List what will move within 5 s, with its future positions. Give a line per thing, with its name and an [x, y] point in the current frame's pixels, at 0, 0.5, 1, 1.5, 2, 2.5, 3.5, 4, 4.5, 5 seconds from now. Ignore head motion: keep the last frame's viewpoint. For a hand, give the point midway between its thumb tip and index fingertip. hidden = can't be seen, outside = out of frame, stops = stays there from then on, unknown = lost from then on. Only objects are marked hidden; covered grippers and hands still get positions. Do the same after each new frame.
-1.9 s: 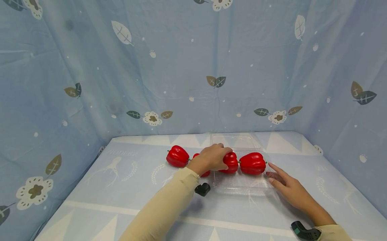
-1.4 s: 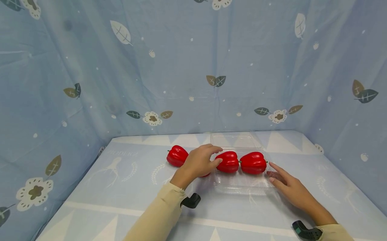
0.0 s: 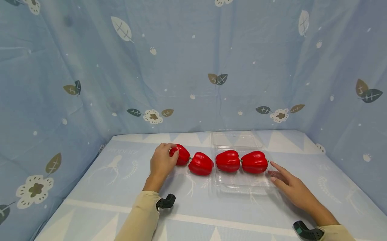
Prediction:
red bell pepper: [180, 155] [179, 154] [179, 153] [179, 153] [176, 150] [175, 144] [179, 142] [184, 145] [191, 151] [200, 155]
left hand: [175, 149] [174, 150] [175, 152] [175, 153] [172, 149] [170, 143] [173, 140] [177, 139] [187, 143] [196, 148]

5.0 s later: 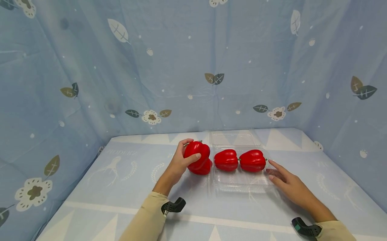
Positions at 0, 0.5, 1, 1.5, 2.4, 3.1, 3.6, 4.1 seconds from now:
red bell pepper: [197, 154] [204, 156] [214, 159] [226, 161] [244, 168] [250, 172] [253, 173] [255, 174]
left hand: [194, 148] [203, 151] [213, 153] [226, 158] [241, 167] [247, 171] [252, 171] [254, 172]

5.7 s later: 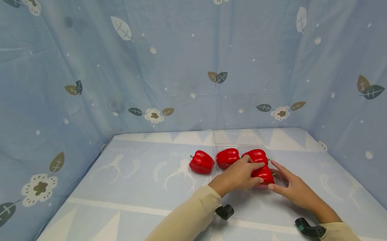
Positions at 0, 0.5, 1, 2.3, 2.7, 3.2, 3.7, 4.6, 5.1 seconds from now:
left hand: [262, 174] [263, 174] [260, 174] [207, 154] [195, 150] [195, 153] [197, 155] stops

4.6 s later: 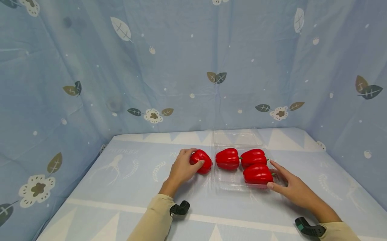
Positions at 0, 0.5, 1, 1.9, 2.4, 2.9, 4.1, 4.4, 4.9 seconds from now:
red bell pepper: [201, 162] [201, 162] [201, 162] [201, 162] [199, 162] [200, 156] [199, 154] [200, 157] [202, 159]
left hand: [198, 156] [198, 156] [198, 156] [198, 157] [196, 155] [196, 149] [193, 146] [196, 148] [198, 150]

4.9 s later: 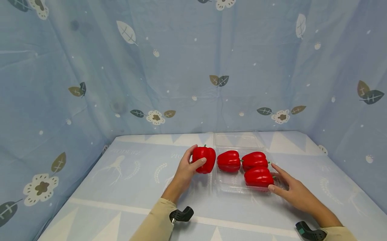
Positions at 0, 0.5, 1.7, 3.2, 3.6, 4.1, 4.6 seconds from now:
red bell pepper: [204, 160] [206, 159] [211, 157] [226, 163] [228, 164] [229, 168] [229, 170]
left hand: [200, 152] [203, 151] [213, 155] [228, 159] [228, 161] [230, 166] [231, 168]

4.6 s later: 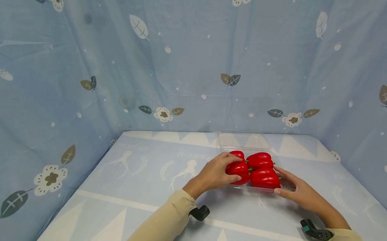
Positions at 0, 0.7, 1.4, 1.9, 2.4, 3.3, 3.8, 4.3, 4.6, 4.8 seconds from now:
left hand: [240, 170] [238, 169] [239, 174] [236, 178] [235, 169] [215, 147] [214, 143] [216, 142] stops

